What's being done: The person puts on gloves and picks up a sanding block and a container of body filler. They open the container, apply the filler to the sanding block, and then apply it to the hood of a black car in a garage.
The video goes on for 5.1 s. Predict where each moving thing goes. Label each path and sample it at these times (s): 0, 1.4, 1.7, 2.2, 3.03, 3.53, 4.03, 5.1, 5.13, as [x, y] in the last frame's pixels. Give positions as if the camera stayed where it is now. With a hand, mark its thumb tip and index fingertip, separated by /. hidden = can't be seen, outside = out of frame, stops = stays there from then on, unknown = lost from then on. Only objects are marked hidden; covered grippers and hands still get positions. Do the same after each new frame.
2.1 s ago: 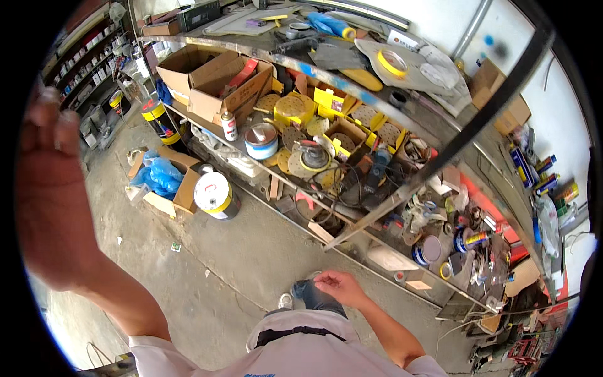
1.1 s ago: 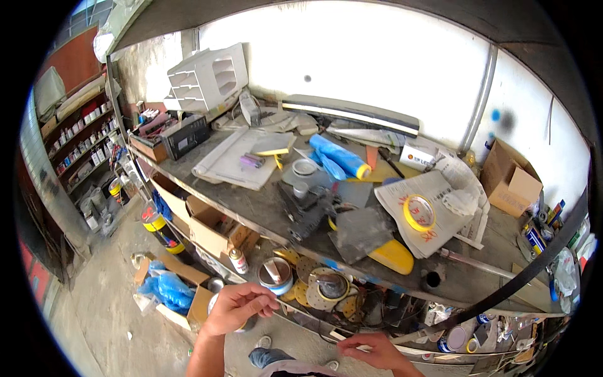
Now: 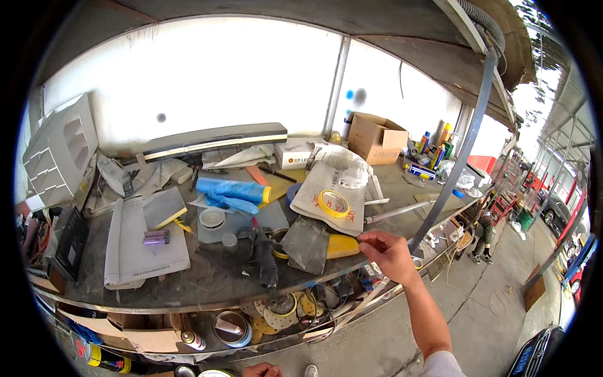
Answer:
white work glove with blue cuff: [352, 176] [367, 250] [372, 333] [395, 362] outside outside outside [469, 369] [467, 370]
left hand: [276, 367]/[280, 370] [303, 347]/[304, 344] [349, 336]/[353, 330] [383, 370]/[381, 366] [434, 376]/outside [446, 372]/[446, 375] [446, 361]/[443, 367] outside/[449, 373] outside/[450, 373]
right hand: [359, 252]/[359, 243] [397, 241]/[387, 237] [387, 334]/[377, 332] [387, 374]/[398, 360] outside/[434, 376] outside outside/[450, 376] outside outside

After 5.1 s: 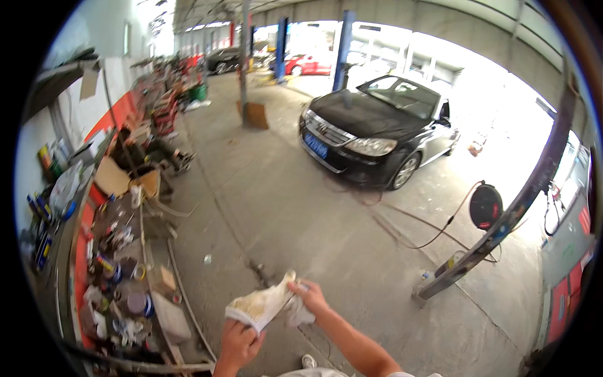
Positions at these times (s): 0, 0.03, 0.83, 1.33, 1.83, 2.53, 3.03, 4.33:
white work glove with blue cuff: [258, 305] [260, 306] [264, 314] [266, 320] [250, 316] [234, 326] hidden hidden
white work glove with blue cuff: [300, 310] [300, 312] [299, 327] [296, 327] [270, 345] hidden hidden [208, 375]
left hand: [262, 337]/[256, 332] [262, 335]/[256, 329] [248, 320]/[246, 312] [253, 323]/[250, 319] [237, 327]/[234, 327] [227, 319]/[232, 315] [197, 312]/[220, 310] [198, 373]/[196, 366]
right hand: [285, 284]/[280, 287] [286, 285]/[282, 288] [285, 308]/[286, 301] [294, 303]/[293, 301] [260, 332]/[266, 332] [243, 353]/[254, 353] [236, 356]/[244, 352] [179, 365]/[178, 358]

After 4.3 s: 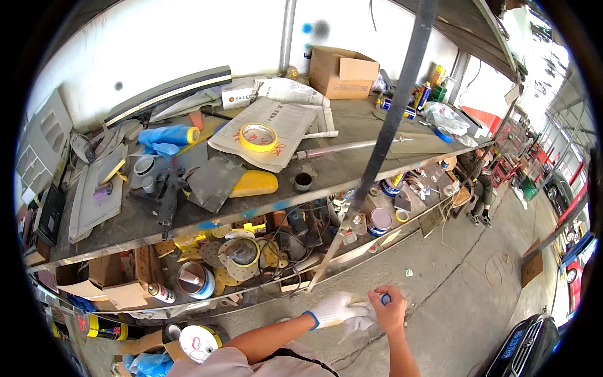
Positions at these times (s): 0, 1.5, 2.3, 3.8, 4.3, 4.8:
gray sandpaper sheet: [215, 183] [217, 145] outside outside hidden hidden
white work glove with blue cuff: [363, 319] [344, 271] outside hidden hidden hidden
left hand: [368, 312]/[367, 305] [336, 277]/[341, 271] outside outside unknown
right hand: [372, 292]/[379, 291] [240, 176]/[238, 154] outside unknown

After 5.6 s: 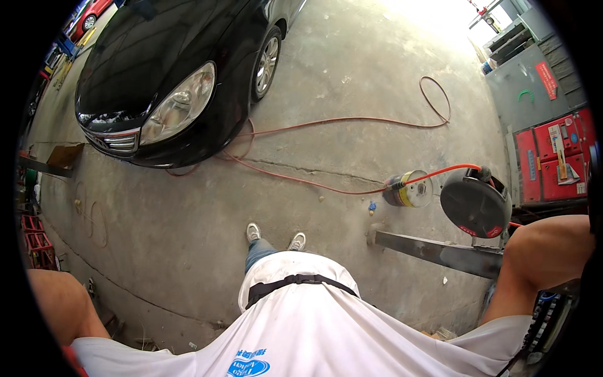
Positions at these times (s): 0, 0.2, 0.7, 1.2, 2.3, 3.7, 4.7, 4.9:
white work glove with blue cuff: hidden hidden hidden hidden [294, 154] [301, 63] [316, 20] [305, 21]
right hand: [477, 365]/[481, 328] [486, 362]/[490, 323] [490, 376]/[493, 343] unknown

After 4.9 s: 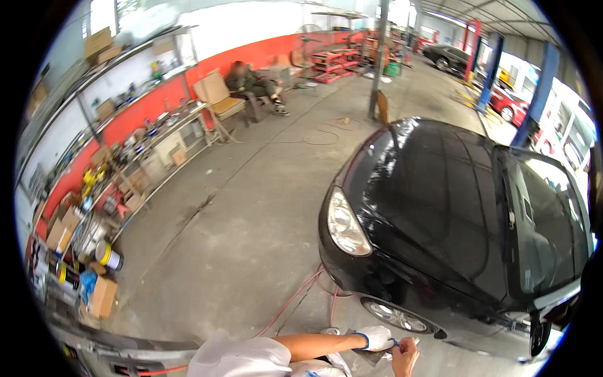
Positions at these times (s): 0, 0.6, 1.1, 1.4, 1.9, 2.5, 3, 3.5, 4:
gray sandpaper sheet: [374, 355] [337, 371] [376, 373] [399, 369] [399, 361] outside outside [418, 347] [411, 351]
white work glove with blue cuff: [396, 345] [371, 341] [425, 350] [430, 360] [447, 352] hidden hidden hidden hidden
left hand: [394, 342]/[382, 343] [365, 355]/[353, 353] [409, 369]/[397, 363] [429, 364]/[420, 358] [425, 356]/[422, 350] outside/[433, 373] [448, 372]/[451, 362] [445, 325]/[432, 328] [420, 335]/[420, 328]
right hand: [391, 344]/[396, 343] [369, 360]/[368, 363] [435, 352]/[430, 340] [427, 356]/[426, 348] [459, 343]/[465, 339] [495, 358]/[492, 347] [509, 366]/[517, 337] [451, 351]/[442, 348] [426, 351]/[419, 355]

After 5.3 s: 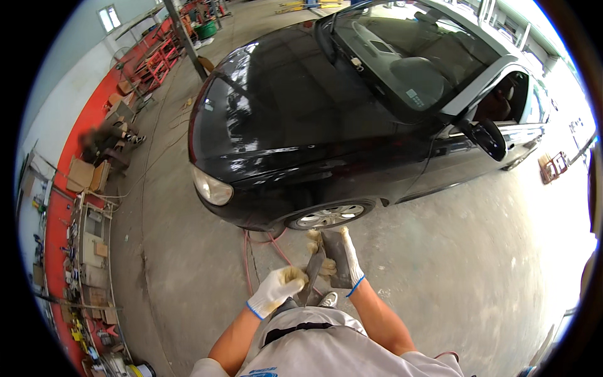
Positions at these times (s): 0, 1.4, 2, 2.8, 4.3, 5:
gray sandpaper sheet: [327, 259] [254, 264] [226, 269] [198, 266] [116, 199] [119, 142]
left hand: [306, 296]/[304, 276] [238, 259]/[233, 247] [220, 259]/[217, 248] [193, 265]/[192, 255] [113, 203]/[114, 205] [116, 140]/[116, 143]
right hand: [342, 227]/[313, 235] [261, 255]/[261, 248] [226, 254]/[228, 244] [191, 252]/[194, 244] [112, 187]/[114, 195] [121, 139]/[125, 139]

